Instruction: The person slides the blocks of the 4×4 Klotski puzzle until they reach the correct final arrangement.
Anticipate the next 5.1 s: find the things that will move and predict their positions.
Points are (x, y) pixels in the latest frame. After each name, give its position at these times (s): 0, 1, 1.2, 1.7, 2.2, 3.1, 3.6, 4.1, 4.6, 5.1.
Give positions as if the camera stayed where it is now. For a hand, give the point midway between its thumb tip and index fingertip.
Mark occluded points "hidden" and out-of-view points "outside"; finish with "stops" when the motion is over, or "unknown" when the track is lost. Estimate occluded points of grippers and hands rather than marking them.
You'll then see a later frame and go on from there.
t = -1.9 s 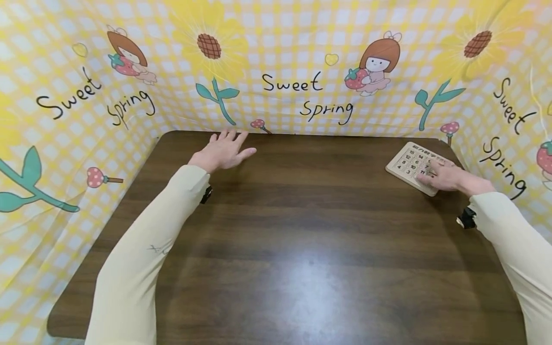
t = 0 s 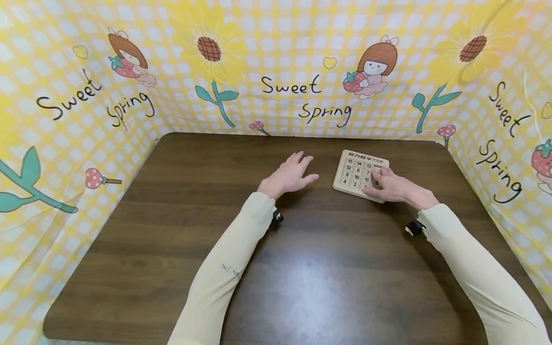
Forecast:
wooden sliding number puzzle board: (361, 175) (334, 185) (333, 186) (331, 191) (323, 203) (316, 218) hidden hidden hidden hidden
left hand: (305, 166) (305, 184) (305, 186) (302, 192) (297, 205) (286, 219) unknown
right hand: (356, 180) (330, 189) unknown

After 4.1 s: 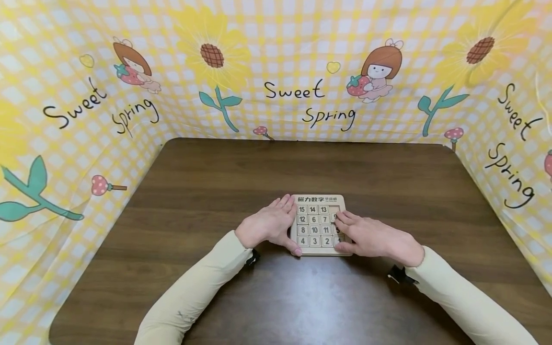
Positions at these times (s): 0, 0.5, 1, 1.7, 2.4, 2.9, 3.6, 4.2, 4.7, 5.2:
number 1 tile: hidden hidden hidden (339, 241) (339, 241) (340, 242) (337, 230) stops
number 2 tile: (327, 241) (327, 241) (327, 241) (327, 241) (327, 241) (327, 241) (327, 241) (328, 242) (335, 241) (339, 241)
right hand: (326, 232) (324, 225) (330, 244) (329, 237) (331, 250) (332, 259) (330, 244) (320, 256) (324, 254) (328, 254)

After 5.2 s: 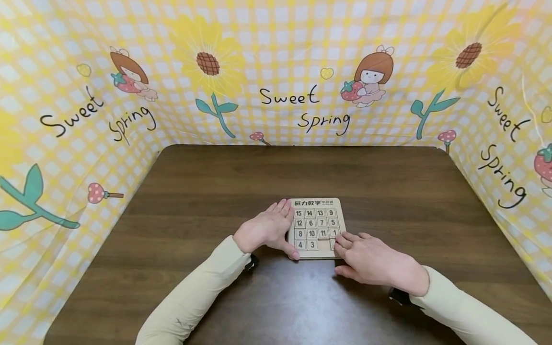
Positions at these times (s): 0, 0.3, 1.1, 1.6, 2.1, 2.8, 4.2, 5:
number 3 tile: (312, 244) (312, 244) (316, 245) (324, 245) hidden hidden hidden hidden
number 8 tile: (300, 234) (300, 234) (300, 234) (300, 234) (300, 234) (300, 234) (300, 234) (301, 245)
right hand: (325, 257) (315, 259) (309, 261) (319, 258) (298, 258) (302, 257) (296, 247) (297, 258)

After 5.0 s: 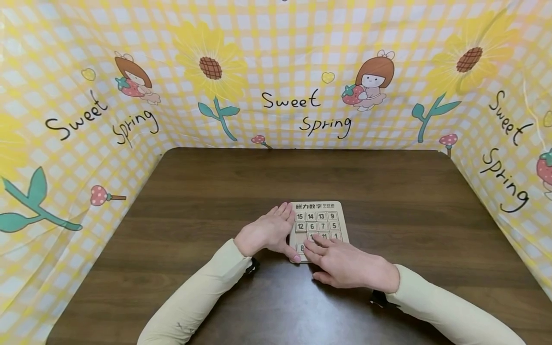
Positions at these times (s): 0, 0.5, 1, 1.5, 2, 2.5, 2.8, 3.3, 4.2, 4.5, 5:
number 12 tile: (300, 226) (300, 226) (300, 226) (300, 228) (301, 233) stops
right hand: (299, 261) (296, 241) (296, 238) (296, 240) (297, 247) (297, 250) (296, 242) (292, 229) (293, 238) (294, 240) (303, 228)

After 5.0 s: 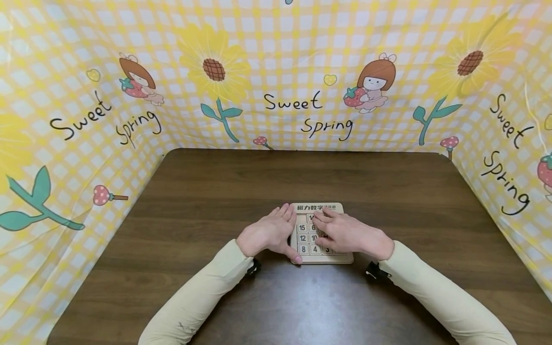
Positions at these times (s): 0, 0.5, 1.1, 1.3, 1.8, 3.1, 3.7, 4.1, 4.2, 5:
right hand: (305, 229) (299, 229) (294, 229) (294, 229) (307, 230) (306, 230) (327, 228) (327, 228) (327, 228) (317, 229)

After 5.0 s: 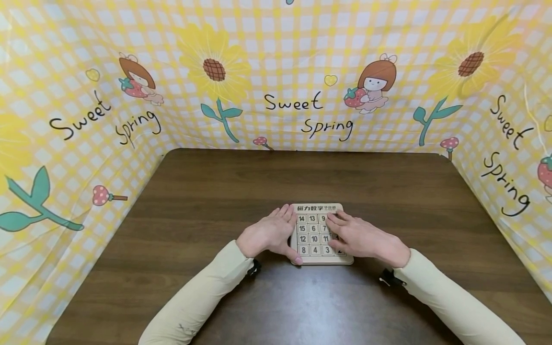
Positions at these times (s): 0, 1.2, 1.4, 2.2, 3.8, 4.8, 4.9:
right hand: (317, 230) (327, 237) (326, 233) (329, 242) (330, 252) stops

